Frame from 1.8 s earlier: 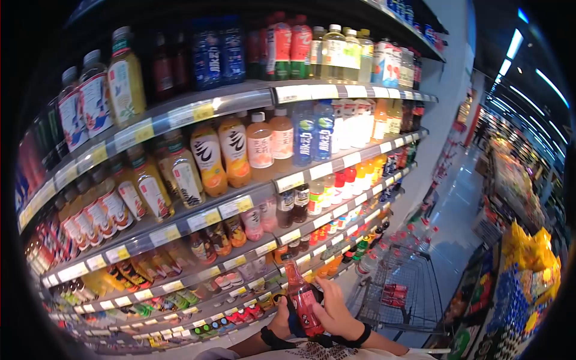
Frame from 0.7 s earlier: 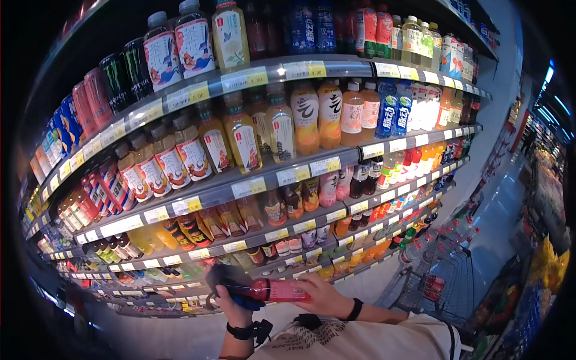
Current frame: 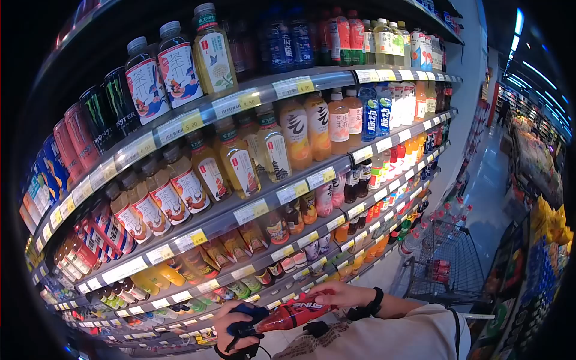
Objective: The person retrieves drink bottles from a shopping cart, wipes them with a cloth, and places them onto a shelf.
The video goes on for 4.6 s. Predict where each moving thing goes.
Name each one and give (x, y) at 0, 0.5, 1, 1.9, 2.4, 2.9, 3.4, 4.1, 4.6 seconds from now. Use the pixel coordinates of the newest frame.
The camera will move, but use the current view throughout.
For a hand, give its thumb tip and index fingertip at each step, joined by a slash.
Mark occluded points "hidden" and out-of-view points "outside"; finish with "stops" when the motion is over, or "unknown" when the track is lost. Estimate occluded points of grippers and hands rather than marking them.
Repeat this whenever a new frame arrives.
red Sting drink bottle: (292, 314) (310, 283) (323, 280) (379, 103) (266, 39) (269, 40) (272, 40) (251, 47) (251, 48)
dark blue cloth: (247, 321) (252, 291) (285, 285) (253, 312) (250, 319) (264, 305) (270, 298) (262, 313) (254, 309)
left hand: (261, 340)/(249, 316) (262, 290)/(246, 285) (288, 302)/(275, 290) (246, 325)/(240, 299) (260, 342)/(232, 314) (280, 322)/(244, 302) (285, 310)/(249, 294) (274, 322)/(246, 309) (265, 320)/(236, 305)
right hand: (315, 301)/(306, 297) (332, 291)/(321, 268) (346, 283)/(324, 272) (331, 121)/(343, 93) (263, 56)/(267, 44) (264, 61)/(278, 58) (295, 60)/(264, 56) (274, 52)/(254, 60) (277, 52)/(260, 57)

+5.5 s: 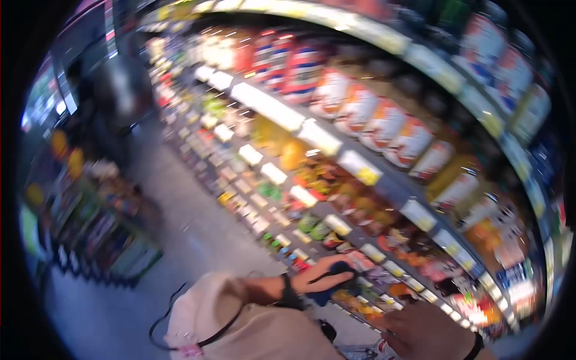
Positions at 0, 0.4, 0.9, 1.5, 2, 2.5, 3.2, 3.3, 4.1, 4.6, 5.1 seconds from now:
dark blue cloth: (331, 282) (299, 295) (288, 335) (261, 334) (292, 329) outside outside outside (351, 359) (373, 347) outside
left hand: (349, 275)/(354, 267) (311, 285)/(322, 276) (292, 324)/(300, 311) (258, 325)/(275, 306) (263, 322)/(274, 315) (346, 347)/outside outside outside (364, 347)/(349, 348) (379, 341)/(382, 339) outside
right hand: (390, 341)/(382, 328) (354, 326)/(354, 319) (320, 324)/(317, 321) (288, 339)/(293, 324) (297, 336)/(313, 327) outside outside outside outside outside outside

